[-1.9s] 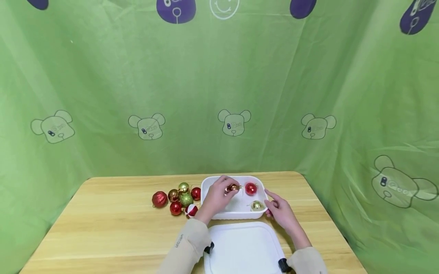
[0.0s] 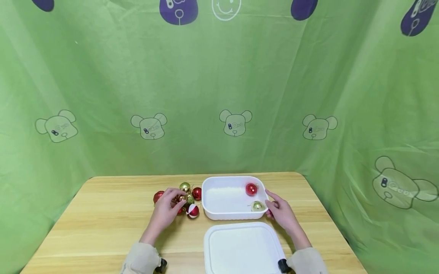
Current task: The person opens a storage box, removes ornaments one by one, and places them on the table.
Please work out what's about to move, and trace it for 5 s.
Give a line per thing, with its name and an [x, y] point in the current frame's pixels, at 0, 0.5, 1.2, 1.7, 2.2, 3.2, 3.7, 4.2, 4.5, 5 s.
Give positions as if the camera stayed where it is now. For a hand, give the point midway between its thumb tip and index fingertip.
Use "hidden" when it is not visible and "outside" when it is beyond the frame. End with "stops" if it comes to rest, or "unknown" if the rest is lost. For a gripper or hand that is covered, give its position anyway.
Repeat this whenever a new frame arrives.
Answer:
shiny bronze ball ornament: [182, 199] [180, 201] [183, 208] [185, 211] stops
left hand: [198, 196] [197, 198] [201, 205] [201, 209] [194, 196] [255, 198] [268, 200] [270, 205] [270, 206] [269, 202]

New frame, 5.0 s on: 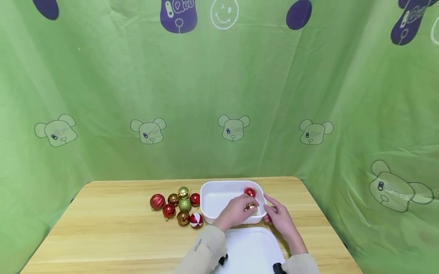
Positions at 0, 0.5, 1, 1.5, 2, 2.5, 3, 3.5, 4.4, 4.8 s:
shiny gold ball ornament: [250, 207] [247, 204] [233, 203] [217, 200] [198, 198] [179, 199] [164, 202] [157, 205] [154, 212] [155, 215]
left hand: [267, 206] [266, 201] [252, 200] [235, 197] [216, 194] [197, 194] [184, 196] [174, 199] [171, 206] [173, 209]

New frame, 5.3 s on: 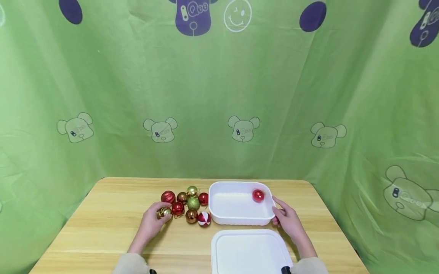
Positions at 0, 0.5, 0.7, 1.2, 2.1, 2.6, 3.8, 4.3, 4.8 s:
left hand: [182, 209] [183, 208] [183, 208] [192, 201] [234, 197] [258, 200] [266, 197] [269, 199] [266, 201]

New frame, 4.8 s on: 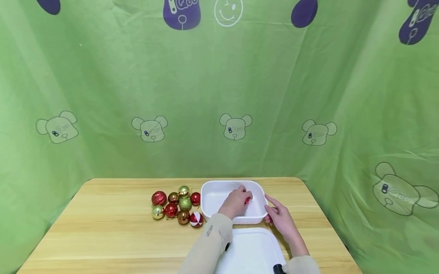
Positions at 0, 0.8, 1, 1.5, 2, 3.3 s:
shiny red ball ornament: [247, 199] [242, 199] [234, 197] [210, 192] [175, 196] [140, 209]
left hand: [259, 199] [258, 197] [250, 197] [228, 191] [194, 194] [158, 205]

